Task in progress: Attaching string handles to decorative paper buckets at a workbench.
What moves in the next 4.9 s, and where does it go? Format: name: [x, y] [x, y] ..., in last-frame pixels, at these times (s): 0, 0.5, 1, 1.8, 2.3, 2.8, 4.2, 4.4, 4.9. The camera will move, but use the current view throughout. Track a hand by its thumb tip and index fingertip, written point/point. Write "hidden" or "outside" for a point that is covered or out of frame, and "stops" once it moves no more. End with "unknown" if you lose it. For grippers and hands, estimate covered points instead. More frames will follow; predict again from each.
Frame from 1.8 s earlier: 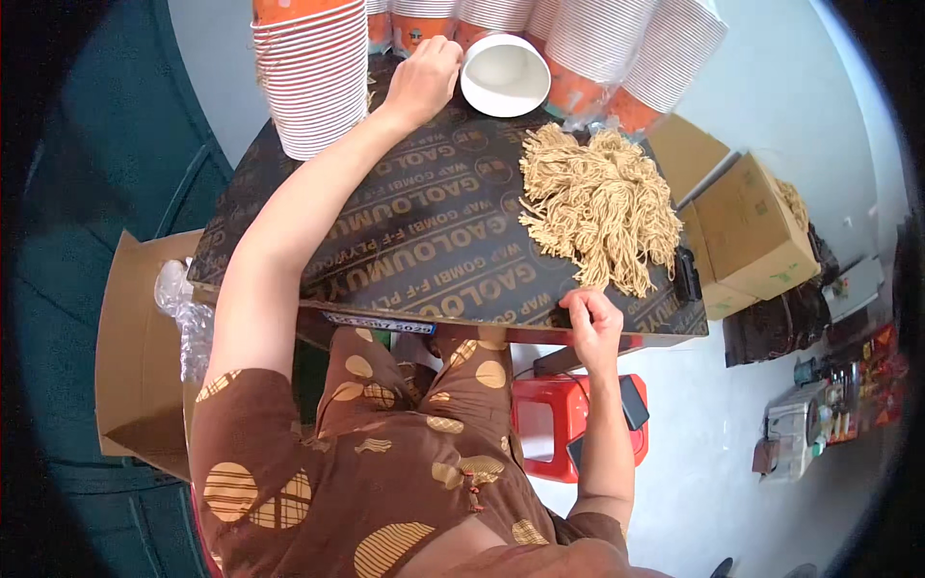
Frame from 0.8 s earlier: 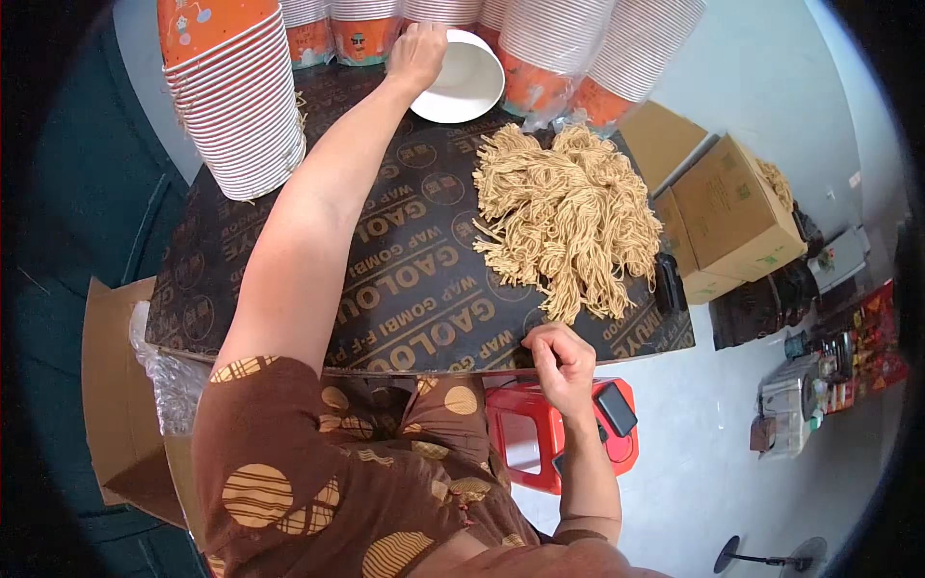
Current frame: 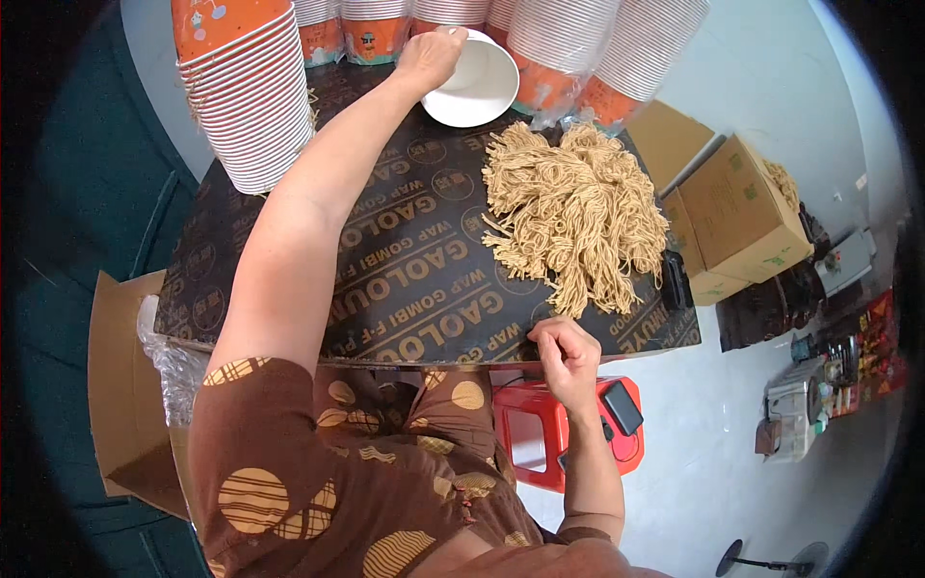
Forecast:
orange printed paper bucket: [471, 78] [463, 94] [393, 179] [363, 238] [369, 233] [372, 232] [369, 232] [371, 231] [403, 243]
left hand: [445, 47]/[453, 36] [431, 62]/[449, 36] [373, 143]/[406, 105] [365, 290]/[320, 211] [341, 284]/[296, 226] [345, 287]/[305, 230] [343, 285]/[302, 230] [345, 289]/[303, 233] [350, 306]/[313, 262]
right hand: [542, 334]/[541, 339] [543, 330]/[539, 335] [552, 322]/[546, 328] [601, 308]/[601, 302] [623, 279]/[625, 277] [612, 275]/[615, 274] [430, 457]/[419, 449] [457, 418]/[443, 408] [460, 411]/[453, 395]

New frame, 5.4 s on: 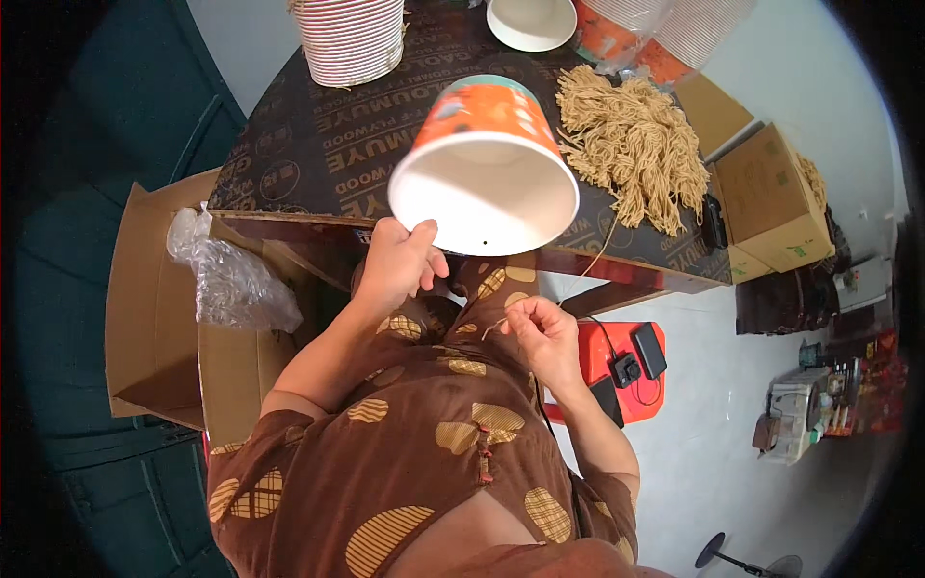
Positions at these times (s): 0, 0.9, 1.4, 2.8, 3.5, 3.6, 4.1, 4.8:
orange printed paper bucket: [484, 166] [486, 198] [471, 184] [473, 186] [480, 191] [481, 190] [501, 182] [529, 164]
tan twine string: [575, 283] [573, 283] [567, 282] [561, 299] [560, 298] [561, 295] [573, 271] [583, 264]
left hand: [432, 225]/[442, 239] [464, 266]/[492, 273] [465, 260]/[488, 251] [459, 274]/[488, 288] [464, 277]/[493, 289] [465, 276]/[494, 285] [465, 253]/[482, 259] [507, 249]/[522, 236]
right hand: [511, 312]/[505, 313] [517, 303]/[514, 300] [515, 306]/[511, 304] [517, 313]/[526, 317] [510, 310]/[518, 309] [516, 304]/[521, 304] [536, 267]/[526, 280] [537, 239]/[528, 261]

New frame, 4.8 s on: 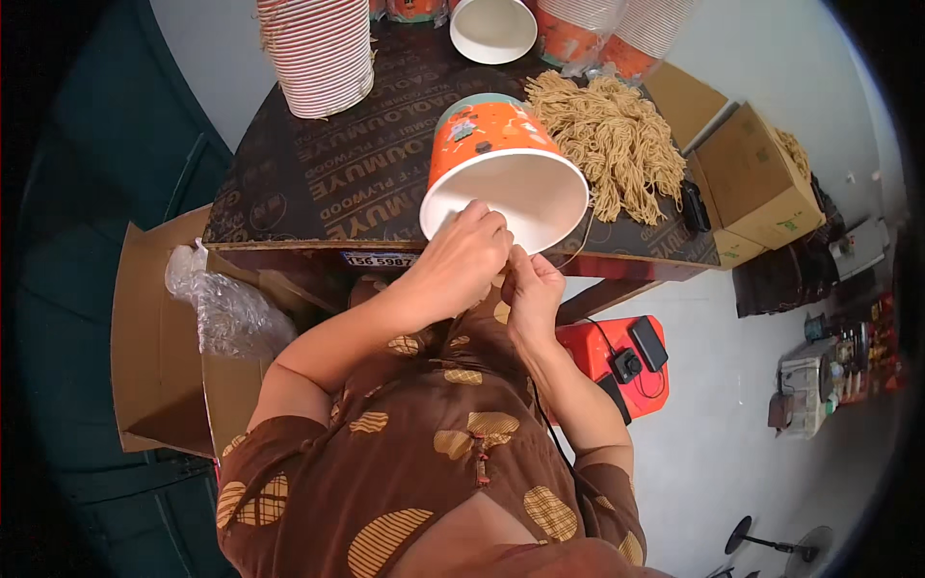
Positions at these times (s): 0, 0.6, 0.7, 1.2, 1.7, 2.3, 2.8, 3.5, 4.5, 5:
tan twine string: [564, 263] [561, 269] [551, 278] [570, 260] [571, 258] [575, 253] [575, 254] [472, 314] [489, 287] [487, 291]
left hand: [488, 257]/[500, 243] [496, 240]/[496, 238] [495, 240]/[495, 238] [493, 227]/[490, 229] [499, 242]/[492, 247] [508, 221]/[507, 229] [503, 231]/[500, 239] [502, 238]/[502, 242] stops
right hand: [517, 244]/[511, 266] [511, 255]/[509, 280] [495, 295]/[498, 301] [528, 261]/[529, 245] [525, 260]/[529, 249] [534, 253]/[532, 255] [536, 254]/[528, 264] [478, 375]/[479, 362] [515, 248]/[520, 244] [505, 257]/[511, 255]

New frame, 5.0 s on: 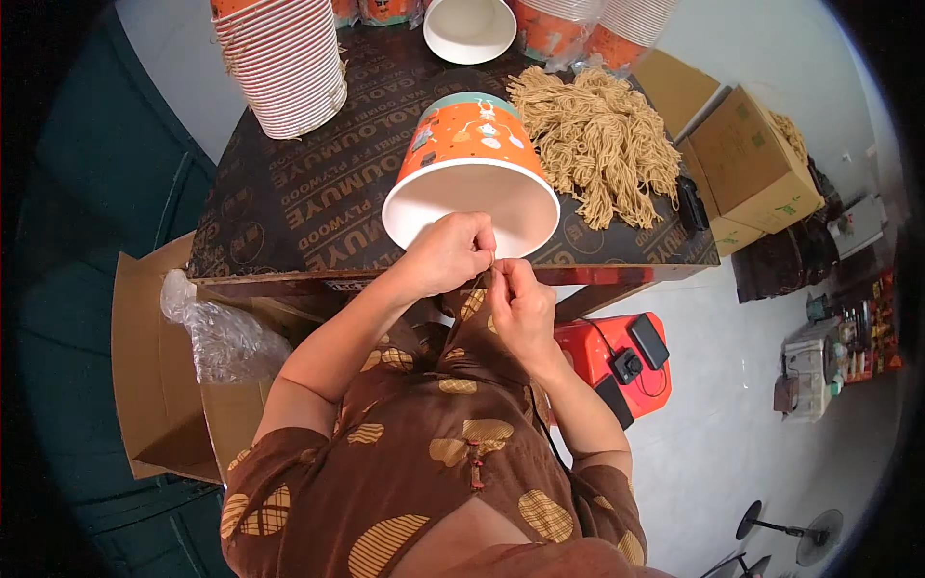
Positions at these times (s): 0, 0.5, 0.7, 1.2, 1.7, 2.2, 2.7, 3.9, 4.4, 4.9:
tan twine string: [476, 309] [466, 312] [461, 313] [468, 301] [497, 284] [432, 282] [424, 284] [412, 331] [421, 343] [424, 340]
left hand: [486, 255]/[481, 254] [484, 255]/[480, 254] [483, 255]/[478, 254] [486, 253]/[481, 250] [490, 253]/[485, 251] [492, 249]/[485, 247] [489, 254]/[485, 252] [494, 255]/[502, 246] [492, 261]/[491, 260] [492, 266]/[492, 261]
right hand: [492, 273]/[498, 271] [462, 297]/[465, 304] [458, 290]/[451, 299] [479, 285]/[477, 271] [486, 313]/[484, 325] [415, 374]/[382, 347] [519, 264]/[515, 243] [522, 266]/[518, 248] [516, 266]/[514, 250] [506, 263]/[498, 246]

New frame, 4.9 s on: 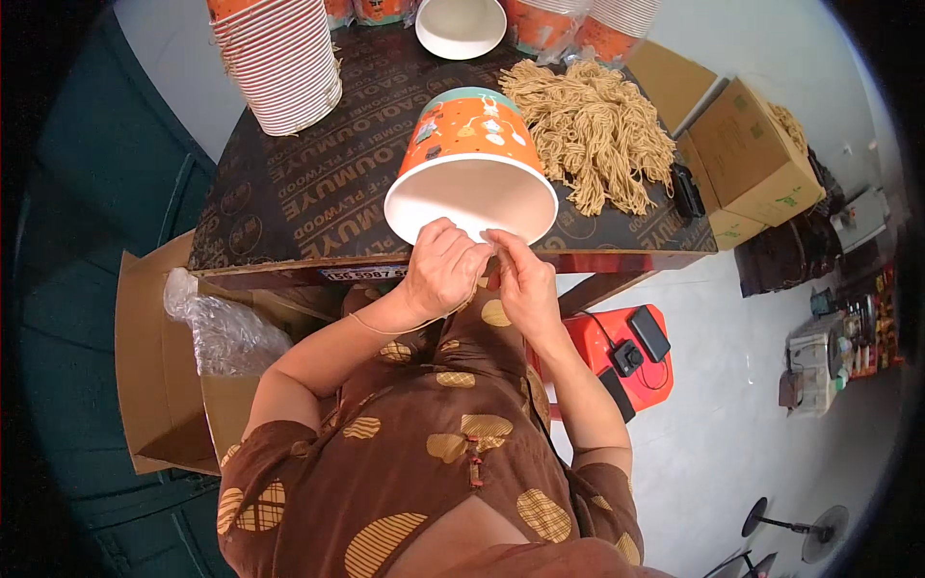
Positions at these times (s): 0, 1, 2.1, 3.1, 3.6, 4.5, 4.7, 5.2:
tan twine string: [418, 328] [433, 319] [431, 284] [457, 295] [457, 297] [482, 326] stops
right hand: [500, 251]/[491, 234] [493, 271]/[498, 268] [506, 277]/[507, 259] [510, 258]/[512, 254] [503, 279]/[500, 259] [528, 291]/[527, 291] [508, 281]/[515, 263] [496, 273]/[507, 258]

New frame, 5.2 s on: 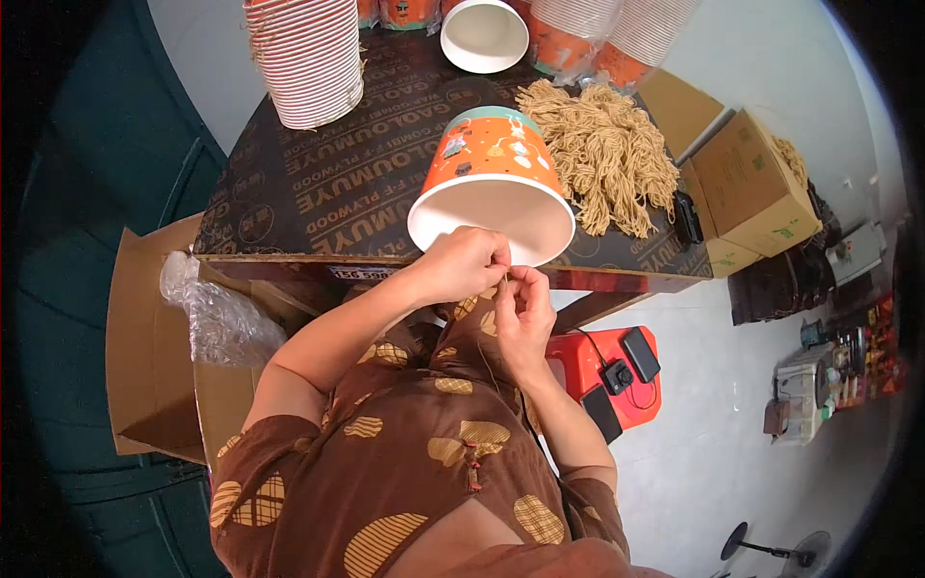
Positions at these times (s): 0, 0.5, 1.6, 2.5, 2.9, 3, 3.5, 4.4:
left hand: [499, 266]/[495, 266] [496, 254]/[500, 254] [488, 265]/[483, 266] [484, 263]/[485, 256] [484, 269]/[486, 255] [485, 271]/[487, 258] [485, 258]/[482, 258] [479, 258]/[477, 250]
right hand: [501, 284]/[512, 270] [504, 272]/[509, 269] [502, 270]/[508, 266] [503, 267]/[499, 267] [503, 265]/[500, 267] [503, 265]/[499, 267] [506, 277]/[508, 274] [511, 297]/[511, 287]

